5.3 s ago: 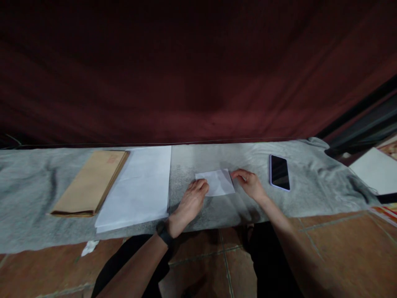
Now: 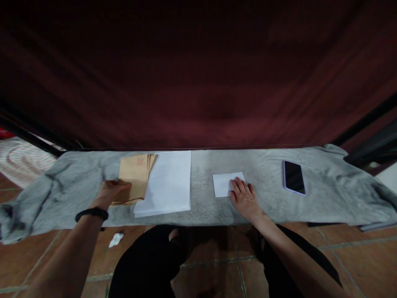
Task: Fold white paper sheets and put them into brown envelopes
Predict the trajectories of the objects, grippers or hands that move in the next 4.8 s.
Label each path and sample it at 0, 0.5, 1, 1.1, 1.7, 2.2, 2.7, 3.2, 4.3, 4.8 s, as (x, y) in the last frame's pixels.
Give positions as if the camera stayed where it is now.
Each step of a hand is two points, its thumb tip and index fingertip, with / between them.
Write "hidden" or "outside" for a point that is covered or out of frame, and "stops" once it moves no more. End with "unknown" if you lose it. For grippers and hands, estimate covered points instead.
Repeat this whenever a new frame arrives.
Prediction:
brown envelope: hidden hidden (162, 178) (168, 179) (175, 180) stops
right hand: (233, 192)/(232, 181) (233, 192)/(232, 181) (233, 192)/(232, 181) (233, 193)/(232, 182) (233, 193)/(232, 182) (236, 190)/(233, 179) (226, 192)/(223, 181) (239, 185)/(239, 176) (221, 189)/(215, 183) (200, 182)/(199, 182)

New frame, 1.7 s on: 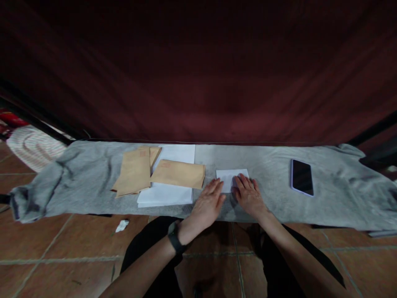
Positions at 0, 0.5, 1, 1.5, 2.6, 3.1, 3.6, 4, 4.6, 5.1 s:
brown envelope: (178, 174) (178, 174) (178, 174) (178, 174) (176, 173) (175, 173) (195, 171) (203, 170) (211, 171) (208, 171)
left hand: (224, 197)/(225, 186) (240, 203)/(233, 183) (230, 196)/(228, 180) (226, 194)/(225, 179) (195, 196)/(197, 167) (196, 194)/(197, 165) (211, 189)/(213, 157) (218, 186)/(222, 157) (220, 190)/(224, 161) (217, 183)/(223, 160)
right hand: (236, 189)/(236, 179) (239, 187)/(237, 176) (228, 188)/(226, 177) (242, 182)/(243, 172) (224, 185)/(218, 179) (202, 177)/(201, 177) (220, 173)/(223, 174) (229, 173)/(227, 171) (228, 175)/(225, 179) (231, 176)/(229, 173)

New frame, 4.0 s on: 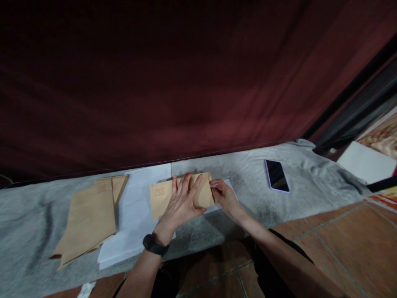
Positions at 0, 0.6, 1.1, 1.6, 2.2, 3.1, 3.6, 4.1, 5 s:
folded white paper: (221, 195) (221, 195) (221, 195) (221, 195) (221, 195) (216, 196) (225, 173) (218, 177) (219, 188)
brown envelope: (182, 195) (191, 195) (188, 195) (189, 195) (193, 197) (174, 198) (173, 198) (174, 195) (189, 193)
left hand: (203, 208)/(201, 176) (206, 212)/(204, 179) (201, 205)/(203, 178) (203, 204)/(208, 180) (202, 213)/(205, 184) (176, 212)/(176, 181) (176, 213)/(175, 181) (177, 209)/(175, 178) (192, 207)/(190, 177)
right hand: (212, 191)/(210, 188) (211, 195)/(209, 199) (215, 193)/(213, 190) (214, 194)/(211, 190) (212, 193)/(207, 192) (226, 195)/(231, 189) (238, 177)/(241, 180) (234, 177)/(232, 177) (220, 185)/(221, 188)

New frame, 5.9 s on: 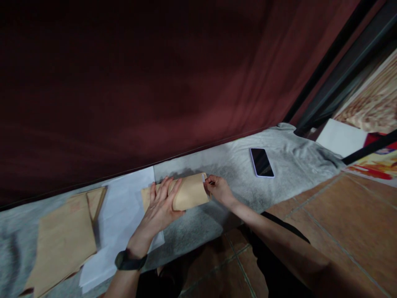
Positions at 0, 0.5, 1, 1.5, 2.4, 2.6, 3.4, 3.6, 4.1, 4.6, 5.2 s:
brown envelope: (176, 195) (177, 194) (182, 181) (181, 179) (191, 184) stops
left hand: (181, 208)/(180, 180) (182, 208)/(181, 181) (181, 195)/(168, 175) (201, 200)/(197, 195) (192, 212)/(190, 208) (184, 199)/(185, 200) (199, 182)/(201, 170) (201, 189)/(203, 178) (200, 215)/(204, 202) (191, 218)/(200, 205) (207, 230)/(200, 207)
right hand: (205, 184)/(204, 187) (204, 184)/(206, 185) (205, 182)/(206, 181) (203, 187)/(204, 185) (202, 204)/(193, 193) (202, 204)/(193, 193) (205, 204)/(195, 200) (207, 204)/(198, 205) (210, 209)/(202, 207) (207, 217)/(199, 209) (211, 227)/(200, 212)

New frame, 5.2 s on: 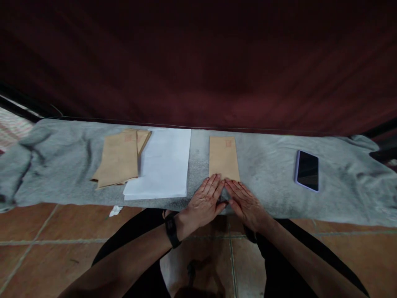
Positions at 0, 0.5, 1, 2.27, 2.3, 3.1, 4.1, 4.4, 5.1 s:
brown envelope: (224, 160) (224, 161) (224, 160) (224, 159) (224, 159) (223, 160) (238, 154) (238, 149) (273, 157)
left hand: (225, 203)/(225, 182) (226, 210)/(218, 182) (222, 207)/(217, 182) (228, 206)/(224, 185) (228, 205)/(224, 185) (216, 185)/(217, 172) (238, 179)/(233, 179) (238, 178)/(236, 175) (244, 177)/(243, 176)
right hand: (230, 203)/(224, 186) (237, 202)/(236, 184) (225, 204)/(221, 186) (236, 197)/(237, 181) (236, 197)/(237, 181) (228, 194)/(231, 180) (242, 176)/(240, 178) (250, 176)/(252, 178) (276, 177)/(282, 182)

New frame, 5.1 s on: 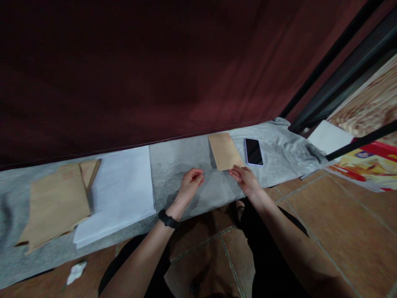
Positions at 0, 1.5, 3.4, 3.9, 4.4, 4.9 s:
white paper sheet: (119, 193) (119, 193) (180, 179) (187, 170) stops
left hand: (204, 176)/(204, 174) (179, 187)/(183, 180) (207, 181)/(208, 180) (207, 202)/(203, 183) (200, 201)/(198, 186) (186, 201)/(194, 189)
right hand: (231, 166)/(236, 168) (225, 181)/(225, 168) (202, 172)/(201, 172) (207, 166)/(205, 163) (202, 176)/(198, 165) (202, 183)/(196, 173)

